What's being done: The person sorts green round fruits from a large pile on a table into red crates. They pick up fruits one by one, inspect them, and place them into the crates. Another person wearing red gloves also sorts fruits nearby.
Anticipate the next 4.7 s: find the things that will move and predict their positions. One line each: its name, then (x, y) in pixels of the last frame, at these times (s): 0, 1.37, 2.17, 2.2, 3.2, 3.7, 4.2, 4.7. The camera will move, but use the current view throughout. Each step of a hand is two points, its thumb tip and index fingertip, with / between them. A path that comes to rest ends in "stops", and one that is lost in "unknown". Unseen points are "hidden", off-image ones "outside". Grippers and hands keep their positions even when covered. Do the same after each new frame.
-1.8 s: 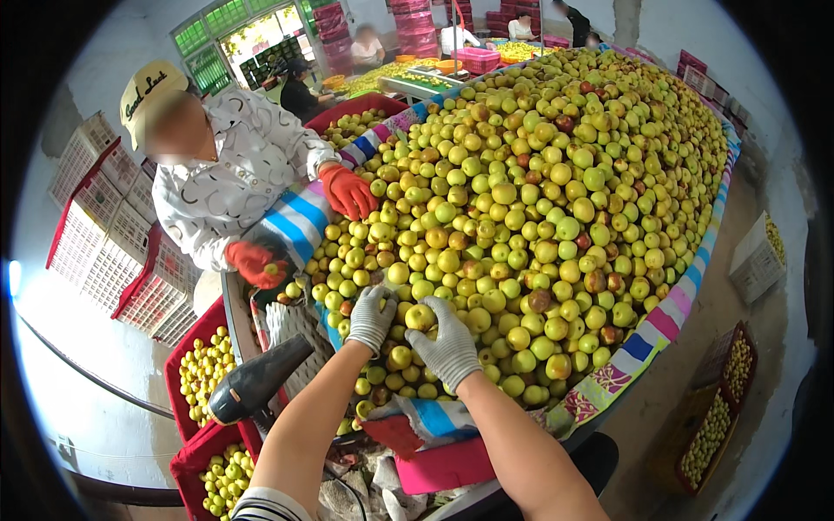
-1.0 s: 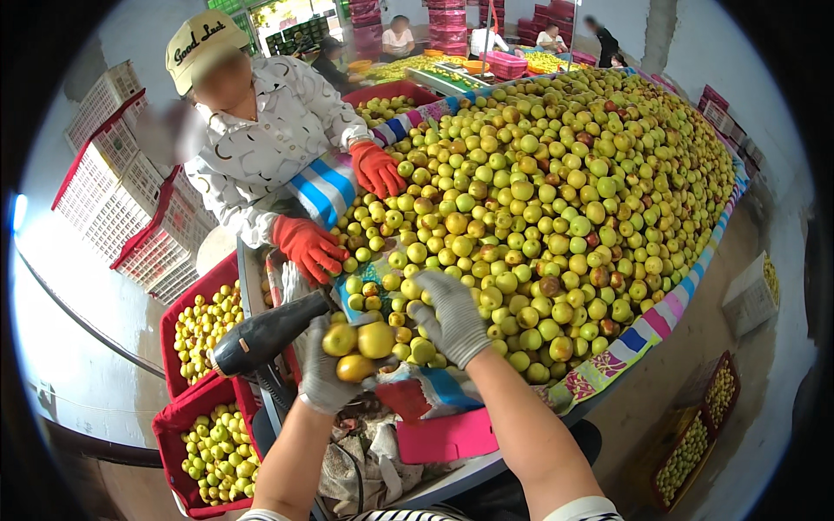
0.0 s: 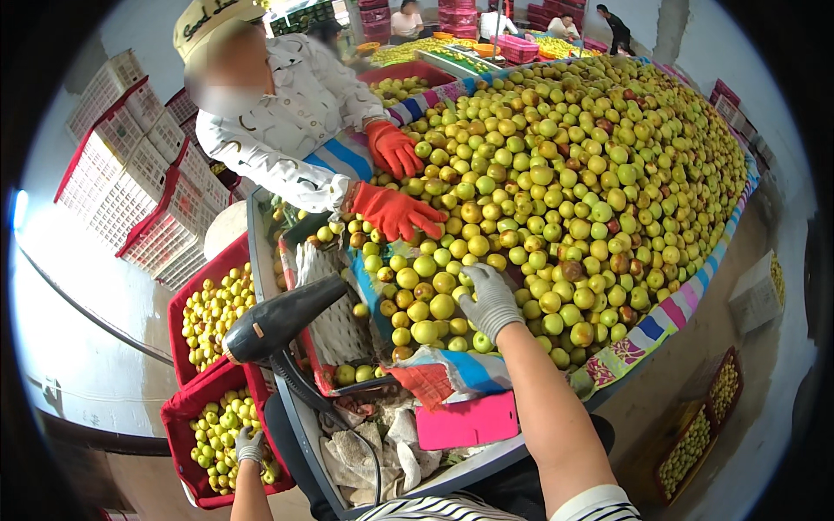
black hair dryer: (280, 322) (220, 292) (264, 321) (260, 322) (284, 300) stops
left hand: (255, 427)/(246, 425) (245, 338)/(231, 331) (277, 355)/(266, 358) (278, 356)/(268, 358) (304, 352)/(265, 335) (392, 315)/(390, 293) (486, 253)/(492, 235) (469, 259)/(462, 254)
right hand: (465, 296)/(469, 270) (464, 292)/(469, 268) (459, 295)/(464, 269) (459, 294)/(463, 269) (459, 293)/(465, 268) (458, 303)/(456, 272) (454, 297)/(464, 285) (447, 301)/(452, 299)

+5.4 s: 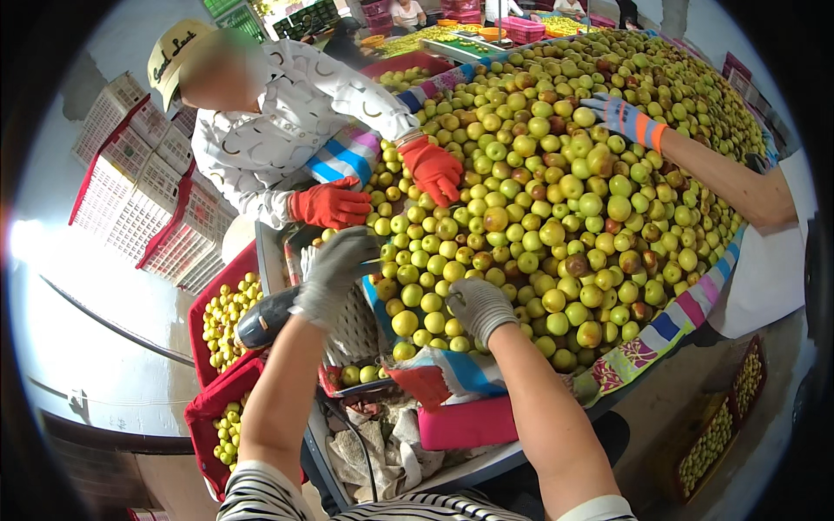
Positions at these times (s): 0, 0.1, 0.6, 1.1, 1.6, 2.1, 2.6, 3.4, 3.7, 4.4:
handful of yellow and green fruits: hidden hidden (416, 266) (422, 271) (364, 341) (373, 351) (375, 338) (381, 335) (382, 337) (384, 326)
left hand: (338, 246)/(346, 232) (417, 238)/(419, 218) (427, 271)/(421, 248) (421, 290)/(421, 256) (377, 334)/(371, 315) (361, 321)/(386, 330) (354, 308)/(388, 317) (356, 308)/(388, 313) (359, 310)/(390, 316) (348, 306)/(391, 303)
right hand: (446, 300)/(452, 294) (443, 300)/(449, 295) (441, 302)/(448, 296) (439, 304)/(445, 287) (463, 264)/(463, 236) (440, 313)/(438, 261) (487, 260)/(485, 232) (412, 252)/(401, 236) (430, 228)/(423, 212) (413, 326)/(394, 295)

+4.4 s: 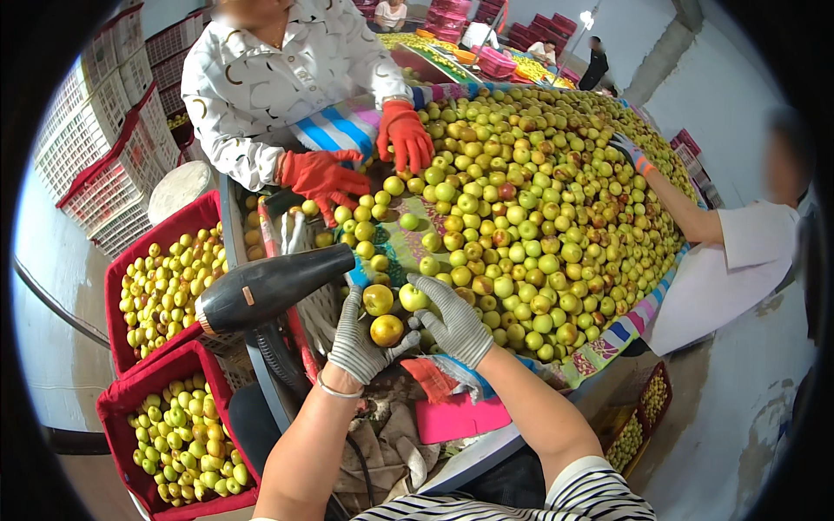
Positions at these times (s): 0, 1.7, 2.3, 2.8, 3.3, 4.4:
left hand: (353, 284)/(395, 288) (345, 280)/(382, 289) (355, 280)/(388, 278) (352, 281)/(385, 280) (337, 284)/(374, 287) (342, 285)/(376, 287)
right hand: (423, 313)/(411, 279) (492, 325)/(505, 317) (437, 272)/(431, 253) (450, 245)/(450, 250) (422, 306)/(434, 261) (402, 274)/(414, 235)

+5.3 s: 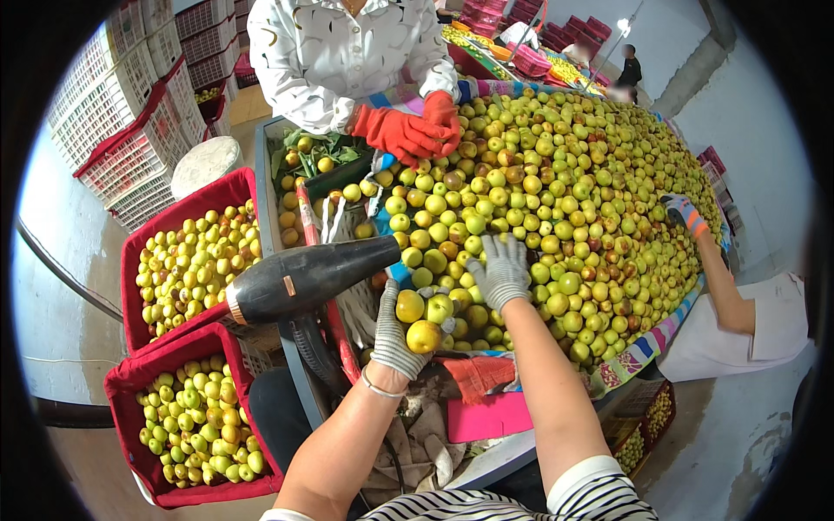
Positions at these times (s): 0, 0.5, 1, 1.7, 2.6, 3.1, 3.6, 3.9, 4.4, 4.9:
handful of yellow and green fruits: (424, 317) (422, 315) (425, 316) (427, 316) (427, 315) (390, 311) (185, 435) (190, 444) hidden hidden
left hand: (390, 278)/(424, 285) (383, 274)/(421, 282) (388, 278)/(425, 289) (385, 276)/(423, 285) (398, 275)/(442, 279) (346, 277)/(397, 268) (165, 425)/(174, 404) (167, 439)/(190, 424) (172, 436)/(175, 427) (538, 334)/(546, 301)
right hand: (469, 261)/(488, 232) (456, 284)/(451, 251) (528, 293)/(542, 266) (442, 281)/(453, 258) (524, 276)/(537, 250) (479, 298)/(479, 268) (512, 273)/(522, 255) (508, 285)/(520, 265) (529, 276)/(532, 262) (547, 255)/(555, 239)

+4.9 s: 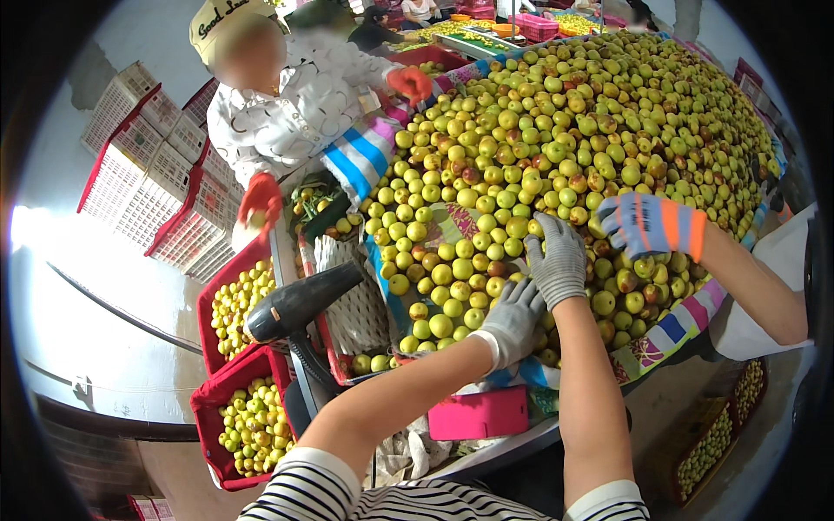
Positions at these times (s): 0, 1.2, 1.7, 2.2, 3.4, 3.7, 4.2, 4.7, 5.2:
large yellow-green fruit: hidden hidden hidden (553, 223) (476, 271) (503, 262) (489, 277) (469, 285) (390, 327)
left hand: (537, 326)/(543, 287) (470, 280)/(475, 256) (424, 294)/(413, 272) (535, 269)/(538, 264) (469, 269)/(462, 231) (608, 317)/(636, 300) (616, 332)/(622, 320) (486, 303)/(488, 275) (390, 342)/(384, 314)
right hand: (529, 238)/(538, 216) (545, 250)/(561, 229) (466, 303)/(469, 266) (531, 221)/(550, 204) (461, 288)/(468, 242) (479, 271)/(500, 229) (467, 290)/(481, 250) (456, 291)/(462, 269) (595, 266)/(613, 253)

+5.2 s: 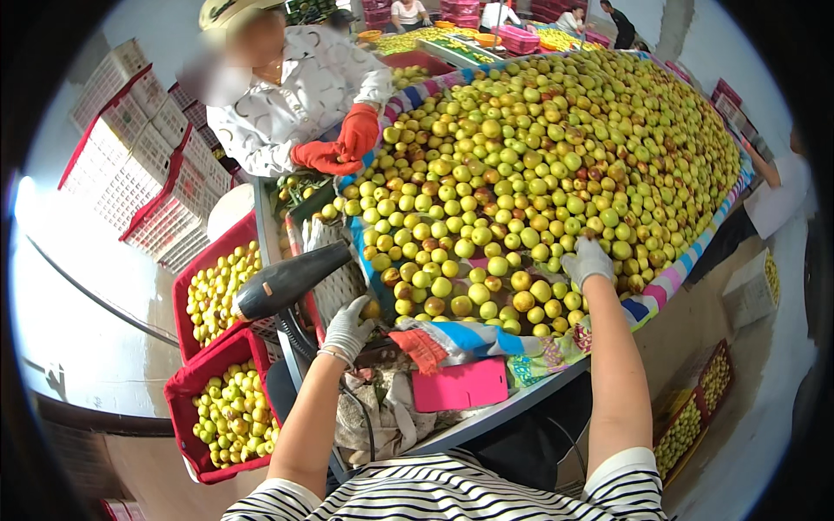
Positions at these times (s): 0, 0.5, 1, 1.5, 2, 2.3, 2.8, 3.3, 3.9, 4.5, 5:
handful of green fruits: hidden hidden (445, 285) (387, 302) (384, 304) (383, 305) (380, 306) (377, 306) (376, 309) (381, 308) (384, 305)
reddish-brown fruit: hidden hidden hidden hidden (485, 257) (317, 238) hidden hidden hidden hidden hidden
left hand: (370, 324)/(364, 298) (381, 295)/(387, 287) (385, 277)/(407, 274) (357, 278)/(389, 279) (356, 277)/(387, 282) (357, 279)/(386, 278) (357, 280)/(382, 284) (351, 280)/(380, 283) (351, 284)/(379, 285) (352, 279)/(390, 280) (353, 276)/(393, 278)
right hand: (562, 254)/(578, 243) (542, 275)/(544, 268) (441, 299)/(444, 265) (487, 230)/(490, 218) (474, 258)/(481, 255) (340, 234)/(354, 217) (534, 228)/(548, 204) (432, 268)/(439, 236) (514, 198)/(518, 184) (454, 231)/(465, 240) (461, 252)/(460, 247)

